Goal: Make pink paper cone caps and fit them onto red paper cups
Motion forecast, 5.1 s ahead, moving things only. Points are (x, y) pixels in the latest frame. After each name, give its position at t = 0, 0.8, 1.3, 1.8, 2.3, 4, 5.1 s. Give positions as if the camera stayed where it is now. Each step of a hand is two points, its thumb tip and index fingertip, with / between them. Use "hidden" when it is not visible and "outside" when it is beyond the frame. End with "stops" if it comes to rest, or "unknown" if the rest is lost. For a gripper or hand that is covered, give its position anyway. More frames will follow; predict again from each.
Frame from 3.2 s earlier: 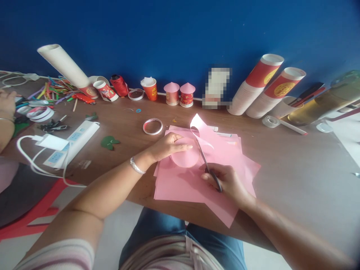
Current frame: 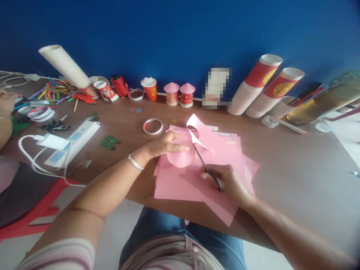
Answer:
black-handled scissors: (206, 167) (209, 164) (207, 164) (207, 163) (207, 163) (218, 143) (217, 139)
pink paper circle: (181, 151) (185, 144) (184, 141) (184, 134) (184, 132) (171, 120) (185, 133)
left hand: (188, 150)/(182, 147) (188, 138)/(192, 138) (187, 135)/(184, 137) (187, 129)/(179, 141) (183, 126)/(185, 134) (168, 116)/(164, 123) unknown
right hand: (200, 170)/(211, 185) (203, 167)/(203, 173) (200, 169)/(207, 179) (201, 167)/(202, 174) (200, 168)/(204, 178) (225, 144)/(217, 142) (214, 144)/(211, 139)

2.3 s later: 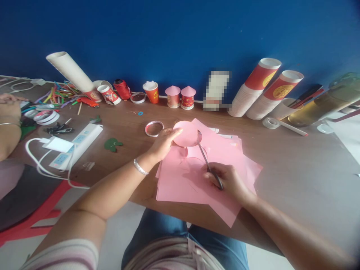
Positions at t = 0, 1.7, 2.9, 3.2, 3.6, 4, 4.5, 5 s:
black-handled scissors: (208, 165) (220, 145) (219, 141) (213, 141) (219, 141) (220, 142) (226, 140) (218, 144)
pink paper circle: (185, 134) (172, 122) (186, 135) (190, 139) (194, 142) (199, 148) (201, 145) (196, 145)
left hand: (185, 129)/(186, 136) (170, 119)/(166, 125) unknown
right hand: (202, 170)/(206, 180) (226, 145)/(218, 144) (215, 146)/(212, 141) (202, 149)/(205, 140) (207, 146)/(210, 141) (212, 144)/(210, 142) (211, 146)/(215, 140) (205, 151)/(210, 142)

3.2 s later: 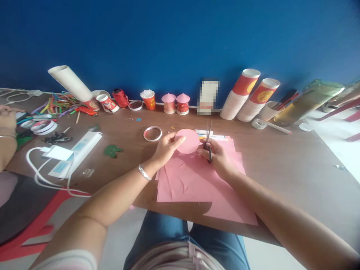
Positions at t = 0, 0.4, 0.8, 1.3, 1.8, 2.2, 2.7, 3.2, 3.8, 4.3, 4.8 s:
black-handled scissors: (208, 143) (214, 142) (214, 142) (220, 141) (212, 145) (211, 145) (209, 147) (204, 154) stops
pink paper circle: (187, 141) (191, 144) (195, 149) (197, 146) (193, 147) (192, 147) (185, 142) (185, 142) (183, 145) stops
left hand: (187, 137)/(183, 143) (190, 141)/(188, 143) (190, 149)/(195, 151) (182, 135)/(183, 139) (193, 147)/(187, 151) (192, 147)/(190, 146) (186, 139)/(186, 140) (186, 139)/(184, 142) (188, 140)/(187, 140) stops
right hand: (198, 150)/(201, 142) (203, 147)/(205, 143) (207, 145)/(205, 143) (206, 147)/(209, 141) (201, 151)/(205, 143) (199, 152)/(204, 147) (199, 152)/(199, 147) (195, 160)/(196, 159) (195, 160)/(195, 158) (194, 162)/(199, 165) (194, 161)/(206, 168)

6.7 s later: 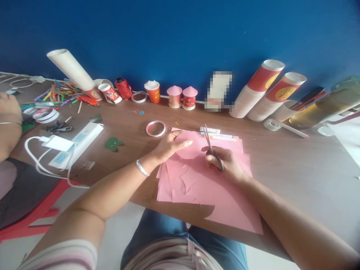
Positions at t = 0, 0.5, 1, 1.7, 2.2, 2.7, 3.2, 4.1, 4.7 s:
black-handled scissors: (211, 150) (215, 148) (220, 146) (221, 144) (219, 146) (218, 147) (216, 147) (214, 149) (209, 152)
pink paper circle: (188, 145) (193, 153) (196, 151) (198, 147) (198, 145) (194, 150) (194, 144) (190, 140) (190, 141)
left hand: (194, 142)/(191, 142) (200, 152)/(182, 151) (190, 136)/(185, 146) (200, 150)/(201, 143) (198, 149)/(200, 139) (199, 146)/(191, 148) (197, 140)/(192, 142) (191, 140)/(193, 137) (194, 140)/(196, 136)
right hand: (204, 156)/(201, 154) (202, 158)/(208, 153) (208, 153)/(209, 149) (209, 150)/(212, 147) (207, 152)/(209, 150) (203, 155)/(207, 148) (203, 156)/(207, 150) (203, 155)/(203, 150) (199, 160)/(198, 154)

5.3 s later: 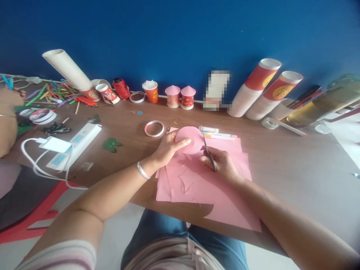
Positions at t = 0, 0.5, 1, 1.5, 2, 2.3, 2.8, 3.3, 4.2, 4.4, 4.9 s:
pink paper circle: (189, 140) (189, 140) (189, 140) (187, 139) (186, 142) (187, 144) (188, 144) (185, 137) (183, 132) stops
left hand: (192, 140)/(194, 135) (192, 140)/(194, 135) (191, 140)/(192, 137) (190, 139)/(191, 136) (191, 141)/(192, 138) (192, 144)/(196, 137) (192, 145)/(195, 139) (188, 136)/(186, 138) (185, 133)/(184, 133) stops
right hand: (198, 158)/(199, 156) (198, 158)/(199, 157) (199, 157)/(197, 154) (203, 154)/(198, 152) (200, 156)/(201, 160) (198, 159)/(210, 166) (198, 160)/(210, 167) (201, 155)/(199, 156) stops

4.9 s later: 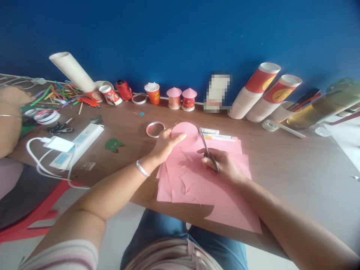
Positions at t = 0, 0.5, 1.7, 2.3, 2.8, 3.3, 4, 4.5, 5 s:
black-handled scissors: (208, 152) (207, 153) (203, 157) (203, 158) (204, 158) (204, 157) (203, 157) (204, 157) (217, 156)
right hand: (199, 157)/(199, 156) (198, 159)/(198, 157) (198, 164)/(195, 161) (198, 164)/(194, 161) (198, 163)/(194, 162) (199, 162)/(195, 162) (200, 161)/(196, 162) (205, 162)/(204, 158) (222, 163)/(221, 155)

